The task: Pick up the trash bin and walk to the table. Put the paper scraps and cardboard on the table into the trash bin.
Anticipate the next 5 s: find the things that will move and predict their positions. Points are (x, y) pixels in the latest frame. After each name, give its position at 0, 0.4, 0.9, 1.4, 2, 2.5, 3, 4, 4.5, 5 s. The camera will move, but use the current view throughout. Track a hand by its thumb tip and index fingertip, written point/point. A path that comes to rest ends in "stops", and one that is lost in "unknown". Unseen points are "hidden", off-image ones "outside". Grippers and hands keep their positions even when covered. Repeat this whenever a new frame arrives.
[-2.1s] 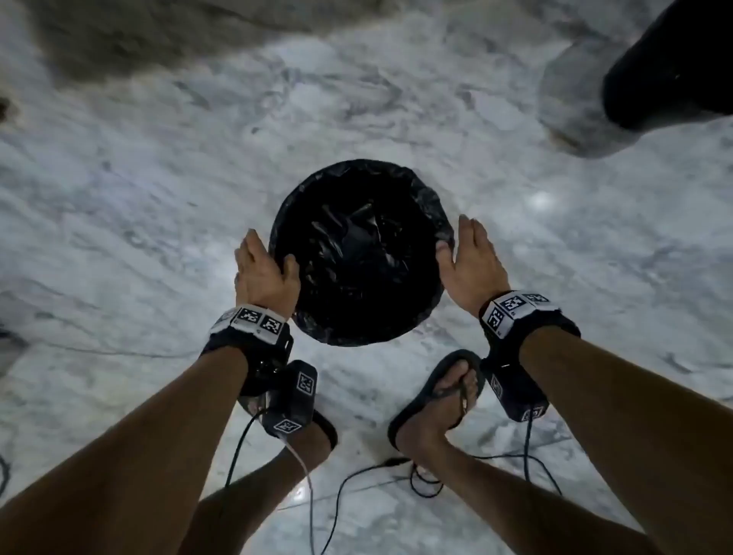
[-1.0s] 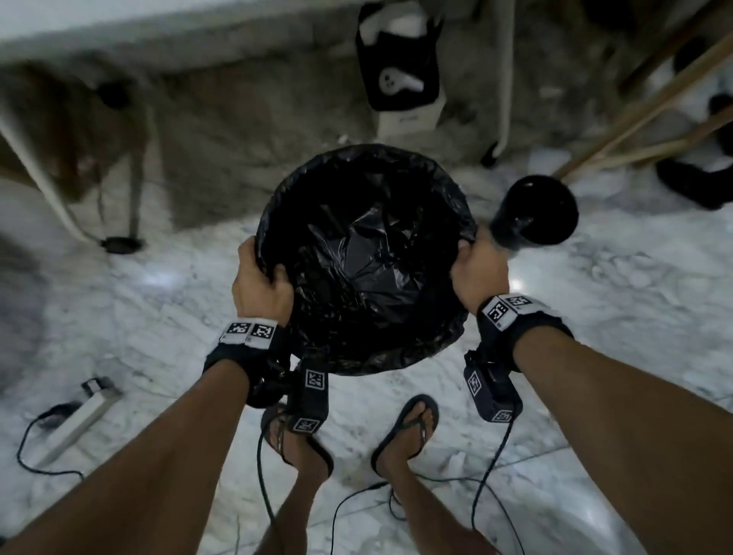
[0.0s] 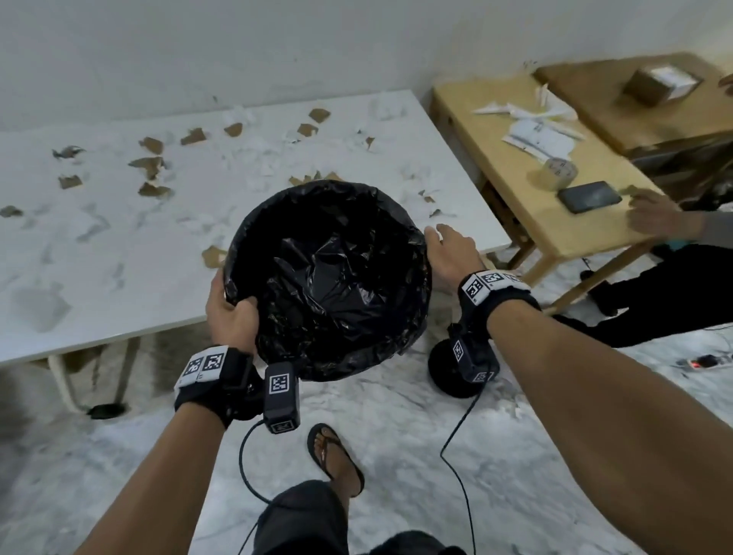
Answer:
trash bin with black liner: (328, 278) (332, 218) (338, 218) (326, 189) (334, 152) (311, 164) (307, 161) (325, 153) (321, 150) (300, 139)
bunch of white paper with a cardboard bit: (427, 203) (427, 203) (416, 208) (383, 174) (328, 117) (336, 186) (333, 185) (350, 179) (343, 181) (324, 172)
crumpled white paper scrap: (415, 174) (415, 174) (415, 174) hidden hidden hidden (401, 171) (414, 185) (375, 59) (316, 146)
left hand: (249, 301)/(229, 264) (263, 232)/(245, 201) (284, 237)/(266, 212) (281, 215)/(262, 180) (286, 171)/(266, 149) (268, 189)/(239, 167) (269, 187)/(237, 165) (286, 178)/(268, 151) (275, 173)/(254, 153) (251, 158)/(231, 138)
right hand: (429, 227)/(436, 229) (433, 183)/(441, 184) (413, 211)/(413, 194) (414, 155)/(409, 142) (341, 114)/(323, 98) (385, 149)/(384, 145) (404, 156)/(393, 154) (430, 180)/(419, 177) (388, 50)/(380, 56) (318, 71)/(319, 70)

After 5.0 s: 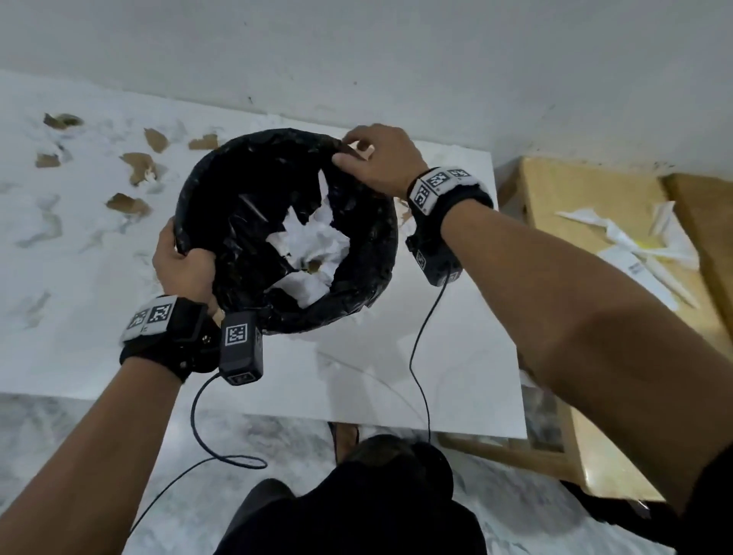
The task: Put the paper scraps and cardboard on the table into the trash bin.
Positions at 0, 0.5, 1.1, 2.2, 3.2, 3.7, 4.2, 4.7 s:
trash bin with black liner: (286, 231) (283, 213) (303, 186) (317, 178) (219, 283) (169, 456) (193, 418) (204, 347)
bunch of white paper with a cardboard bit: (307, 278) (310, 252) (324, 227) (338, 217) hidden hidden hidden hidden
crumpled white paper scrap: (309, 240) (307, 214) (320, 192) hidden hidden hidden hidden hidden
large white paper scrap: (448, 171) (448, 171) hidden (440, 151) (265, 280) (220, 432) (243, 392) (251, 321)
thin cardboard sliver with paper: (404, 211) (402, 207) hidden (327, 164) hidden hidden hidden hidden
left hand: (205, 246)/(189, 210) (220, 242)/(203, 198) (240, 209)/(224, 165) (261, 199)/(246, 157) (131, 349)/(94, 297) outside/(23, 507) (99, 508)/(49, 464) (130, 420)/(86, 378)
right hand: (335, 156)/(345, 145) (405, 237)/(395, 200) (421, 135)/(410, 129) (444, 149)/(436, 152) (328, 224)/(322, 202) (332, 380)/(321, 362) (364, 318)/(355, 309) (385, 284)/(381, 271)

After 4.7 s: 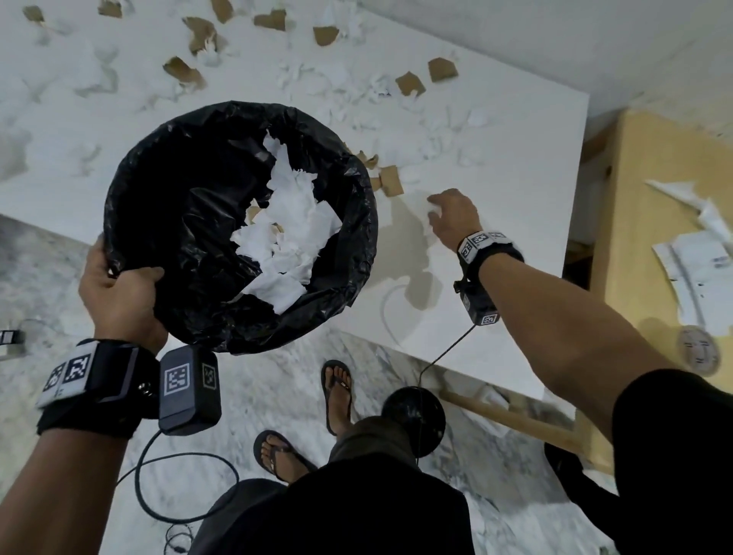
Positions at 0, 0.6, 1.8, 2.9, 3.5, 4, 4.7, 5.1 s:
trash bin with black liner: (240, 227) (243, 194) (296, 122) (293, 108) (283, 112) (274, 108) (269, 100) (272, 102)
large white paper scrap: (291, 212) (293, 187) hidden hidden hidden hidden hidden hidden
brown cardboard piece: (410, 84) (410, 84) (410, 84) hidden hidden (400, 67) (324, 90) (327, 87)
left hand: (163, 276)/(126, 225) (159, 236)/(123, 186) (226, 151)/(202, 95) (226, 135)/(193, 88) (216, 143)/(183, 97) (206, 139)/(171, 92) (201, 131)/(164, 84) (206, 133)/(172, 84)
right hand: (434, 213)/(432, 200) (415, 136)/(406, 133) (426, 154)/(429, 139) (384, 1)/outside (384, 81)/(387, 56) (398, 65)/(394, 57) (386, 34)/(378, 6) (414, 95)/(407, 99)

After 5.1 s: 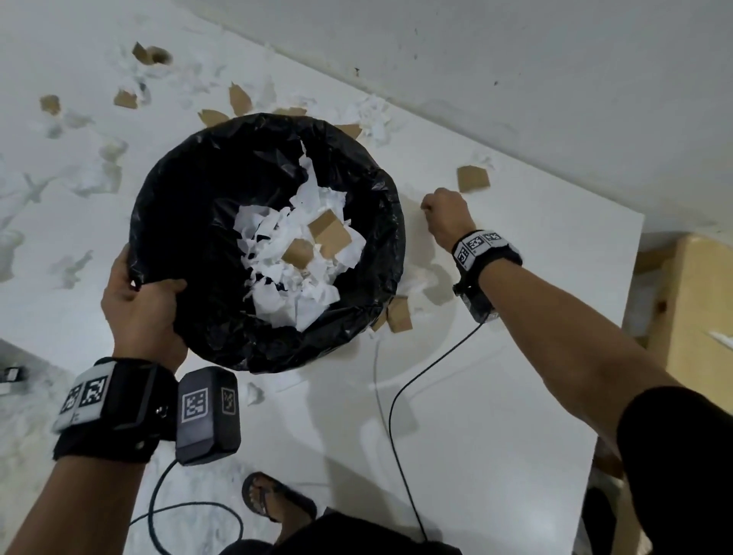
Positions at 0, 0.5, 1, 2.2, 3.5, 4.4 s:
trash bin with black liner: (267, 243) (287, 228) (300, 232) (240, 273) (203, 302) (143, 325)
brown cardboard piece: (330, 232) (347, 218) (358, 225) (310, 263) (275, 301) (217, 315)
squarish brown cardboard piece: (472, 178) (472, 178) (468, 187) (262, 293) (224, 333) (171, 353)
bunch of cardboard bits and paper: (396, 315) (396, 315) (396, 315) (394, 311) (285, 343) (236, 354)
torn brown cardboard piece: hidden hidden hidden hidden (367, 335) (324, 318)
left hand: (183, 289)/(151, 235) (204, 270)/(171, 218) (218, 268)/(188, 218) (154, 331)/(119, 277) (103, 370)/(65, 313) (42, 409)/(2, 359)
right hand: (437, 212)/(429, 211) (442, 177)/(433, 176) (467, 189)/(470, 179) (380, 324)/(387, 268) (339, 214)/(341, 202) (361, 301)/(358, 299)

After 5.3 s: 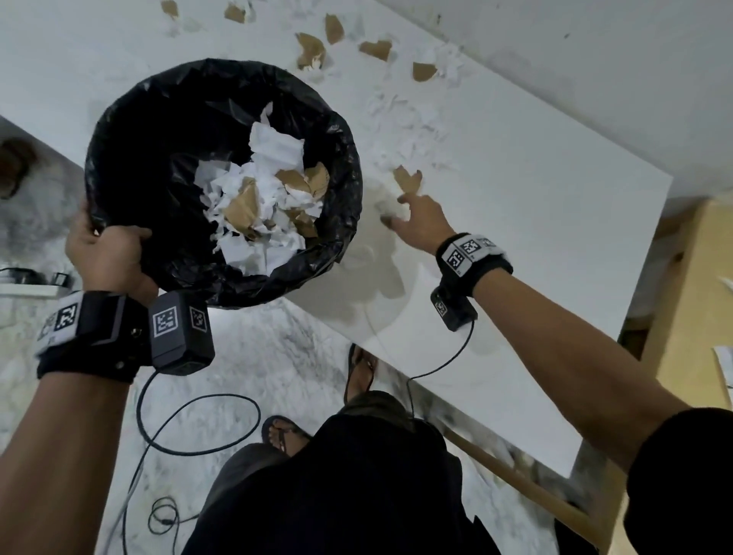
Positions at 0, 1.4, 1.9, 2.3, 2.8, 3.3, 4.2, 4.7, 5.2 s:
trash bin with black liner: (225, 183) (233, 181) (248, 178) (262, 175) (281, 170) (214, 184) (64, 256) (102, 222) (89, 208)
squarish brown cardboard piece: (242, 208) (250, 206) (263, 204) (275, 201) (292, 198) (227, 211) (80, 278) (115, 242) (103, 229)
bunch of cardboard bits and paper: (301, 222) (306, 226) (317, 225) (328, 225) (343, 224) (286, 240) (147, 301) (176, 266) (165, 249)
torn brown cardboard piece: (315, 180) (324, 186) (337, 186) (350, 186) (369, 186) (287, 215) (118, 273) (159, 228) (143, 204)
left hand: (141, 233)/(124, 208) (150, 223)/(140, 195) unknown
right hand: (382, 217)/(400, 200) (460, 223)/(453, 219) (502, 216)/(499, 213) (468, 220)/(471, 222) (476, 193)/(470, 190) (280, 130)/(271, 123) (325, 273)/(327, 252) (303, 217)/(322, 201) (318, 216)/(318, 214)

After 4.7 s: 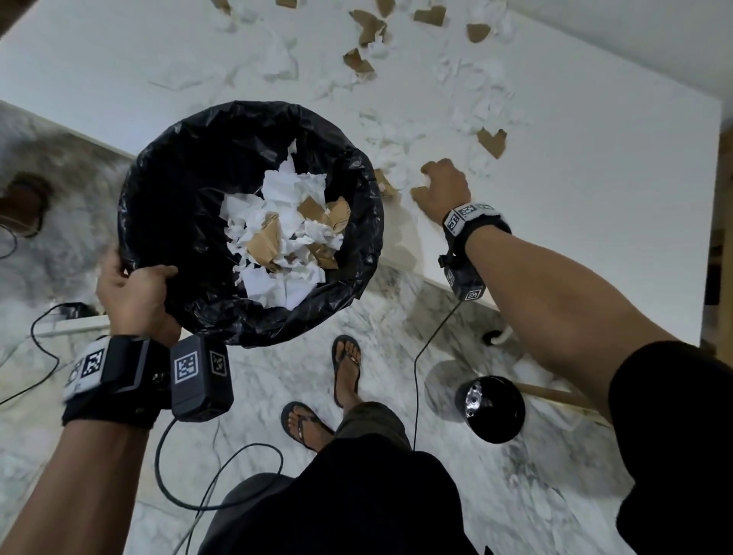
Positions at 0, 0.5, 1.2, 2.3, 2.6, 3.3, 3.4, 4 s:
trash bin with black liner: (251, 223) (239, 212) (226, 168) (216, 178) (222, 154) (229, 158) stops
squarish brown cardboard piece: (265, 241) (254, 229) (243, 192) (236, 201) (242, 180) (239, 191) stops
bunch of cardboard bits and paper: (322, 255) (312, 241) (303, 202) (295, 206) (302, 187) (308, 185) (308, 187) (308, 194)
torn brown cardboard piece: (338, 214) (324, 198) (315, 160) (303, 165) (310, 144) (313, 142) (314, 145) (318, 153)
pointed brown cardboard piece: (424, 192) (412, 197) (281, 145) (270, 155) (277, 132) hidden hidden hidden
large brown cardboard piece: (386, 185) (386, 185) (386, 185) (392, 141) (326, 19) (259, 141) (260, 143) (263, 147)
left hand: (176, 272)/(147, 232) (168, 261)/(135, 220) (160, 223)/(129, 174) (155, 233)/(121, 196) (161, 211)/(127, 158) (167, 210)/(127, 180) (168, 211)/(127, 182) (161, 207)/(124, 172)
right hand: (415, 191)/(426, 173) (424, 189)/(421, 187) (324, 69)/(317, 56) (392, 144)/(386, 141) (318, 26)/(311, 3) (374, 148)/(362, 135) (388, 140)/(382, 143) (397, 190)/(389, 186)

